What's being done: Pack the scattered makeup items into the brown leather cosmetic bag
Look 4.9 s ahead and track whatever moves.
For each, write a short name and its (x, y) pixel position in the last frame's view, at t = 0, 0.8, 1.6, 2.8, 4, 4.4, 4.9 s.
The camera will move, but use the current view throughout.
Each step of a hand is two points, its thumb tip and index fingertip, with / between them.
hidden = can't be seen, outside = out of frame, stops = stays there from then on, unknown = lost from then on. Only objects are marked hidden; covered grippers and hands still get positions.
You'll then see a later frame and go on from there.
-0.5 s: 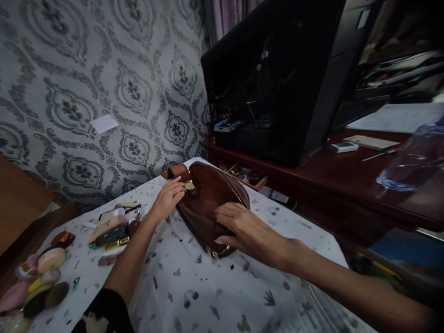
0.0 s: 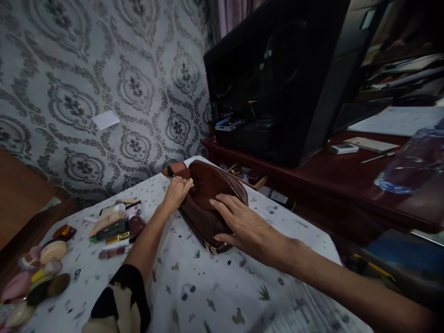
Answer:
beige jar with blue lid: (53, 252) (53, 252) (53, 252) (53, 252) (53, 252) (65, 245) (77, 237)
left hand: (192, 179)/(189, 191) (190, 180)/(189, 191) (179, 176)/(184, 190) (141, 222)/(139, 211) (113, 230)/(109, 229) (73, 236)/(64, 232) (76, 239)/(75, 234)
right hand: (217, 236)/(212, 208) (183, 186)/(186, 182) (186, 188)/(188, 183) (178, 176)/(178, 176) (154, 262)/(148, 267) stops

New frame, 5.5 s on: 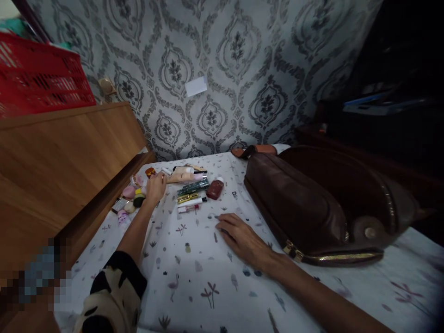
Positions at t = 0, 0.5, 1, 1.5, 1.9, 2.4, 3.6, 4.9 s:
beige jar with blue lid: (162, 181) (162, 191) (166, 195) (166, 217) (171, 229) (221, 227) (214, 224) (216, 219)
left hand: (167, 178)/(165, 176) (164, 177)/(161, 173) (167, 188)/(169, 187) (162, 199)/(168, 202) (175, 236)/(175, 218) (230, 243)/(220, 213) (207, 213)/(212, 219) (219, 227)/(211, 204)
right hand: (222, 230)/(216, 232) (223, 230)/(216, 232) (223, 231)/(217, 234) (222, 232)/(216, 234) (222, 232)/(216, 235) (227, 212)/(220, 223) (217, 233)/(216, 212) (222, 221)/(221, 213)

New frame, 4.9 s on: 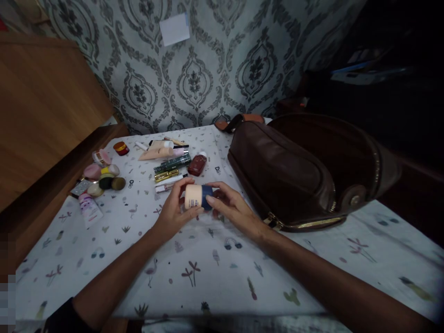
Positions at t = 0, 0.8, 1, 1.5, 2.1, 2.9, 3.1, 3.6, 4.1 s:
left hand: (202, 205)/(192, 180) (194, 195)/(197, 193) (195, 196)/(196, 191) (196, 197)/(195, 190) (200, 204)/(198, 184) (200, 201)/(196, 186) (201, 208)/(198, 188) (200, 203)/(198, 187) (200, 205)/(194, 183)
right hand: (205, 197)/(203, 189) (201, 213)/(201, 179) (200, 211)/(204, 182) (202, 206)/(203, 187) (205, 197)/(203, 189) (203, 205)/(203, 187) (207, 191)/(202, 193) (204, 204)/(203, 187) (204, 206)/(204, 185)

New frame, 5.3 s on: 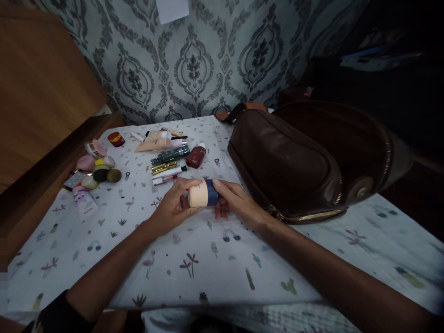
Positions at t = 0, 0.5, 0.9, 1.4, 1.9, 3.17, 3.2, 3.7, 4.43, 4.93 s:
brown leather cosmetic bag: (307, 163) (307, 163) (307, 163) (307, 163) (305, 178) (312, 171) (312, 172) (308, 171) (300, 179) (303, 165)
beige jar with blue lid: (203, 193) (202, 192) (193, 201) (201, 187) (365, 118) (264, 145) (263, 145) (282, 143) (346, 136) hidden
left hand: (202, 207)/(201, 182) (203, 207)/(199, 181) (191, 189)/(193, 180) (203, 164)/(200, 161) (333, 141)/(320, 130) (309, 151)/(332, 122) (309, 151)/(332, 123) (309, 154)/(332, 126) (310, 151)/(335, 125) (229, 166)/(233, 150)
right hand: (209, 179)/(207, 194) (207, 188)/(202, 181) (198, 215)/(195, 186) (208, 205)/(211, 165) outside (270, 154)/(273, 142) (269, 153)/(273, 142) unknown

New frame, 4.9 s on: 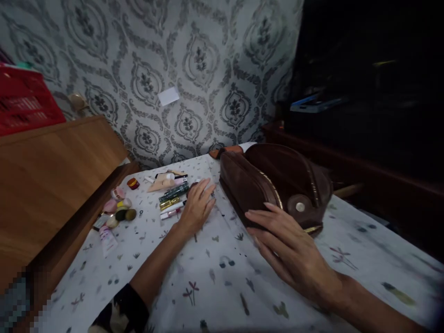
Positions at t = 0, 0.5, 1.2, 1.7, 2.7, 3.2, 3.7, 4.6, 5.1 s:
red jar with gold lid: (133, 183) (133, 183) (134, 184) (135, 184) (143, 201) (149, 213) (153, 228) (167, 228) (186, 234)
left hand: (213, 199)/(215, 186) (171, 194)/(169, 188) (146, 180)/(140, 175) (139, 180)/(135, 177) (154, 194)/(151, 192) (152, 195)/(154, 195) (155, 217)/(158, 214) (172, 226)/(166, 210) (191, 246)/(189, 215)
right hand: (255, 237)/(243, 235) (196, 236)/(193, 245) (182, 230)/(184, 241) (184, 230)/(186, 241) (184, 233)/(187, 242) (184, 234)/(185, 242) (183, 234)/(185, 243) (187, 228)/(185, 233) (185, 222)/(187, 231)

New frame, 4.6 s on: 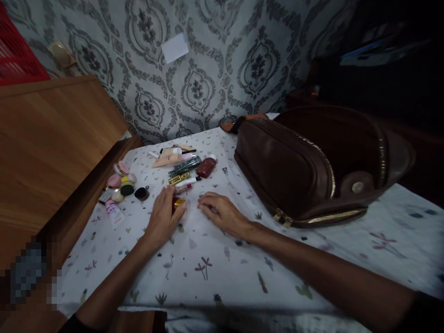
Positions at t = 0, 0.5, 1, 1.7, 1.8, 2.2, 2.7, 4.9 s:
red jar with gold lid: (178, 204) (201, 212) (206, 209) (198, 198) (198, 199) (202, 198) (212, 188) (294, 158)
left hand: (183, 203)/(176, 186) (206, 224)/(202, 192) (217, 227)/(205, 194) (198, 206)/(195, 191) (194, 204)/(195, 192) (197, 196)/(200, 189) (200, 179)/(211, 181) (271, 134)/(268, 140)
right hand: (200, 206)/(198, 211) (200, 200)/(201, 209) (196, 222)/(196, 204) (205, 192)/(202, 192) (204, 194)/(202, 194) (199, 210)/(199, 194) (202, 193)/(204, 178) (298, 175)/(297, 136)

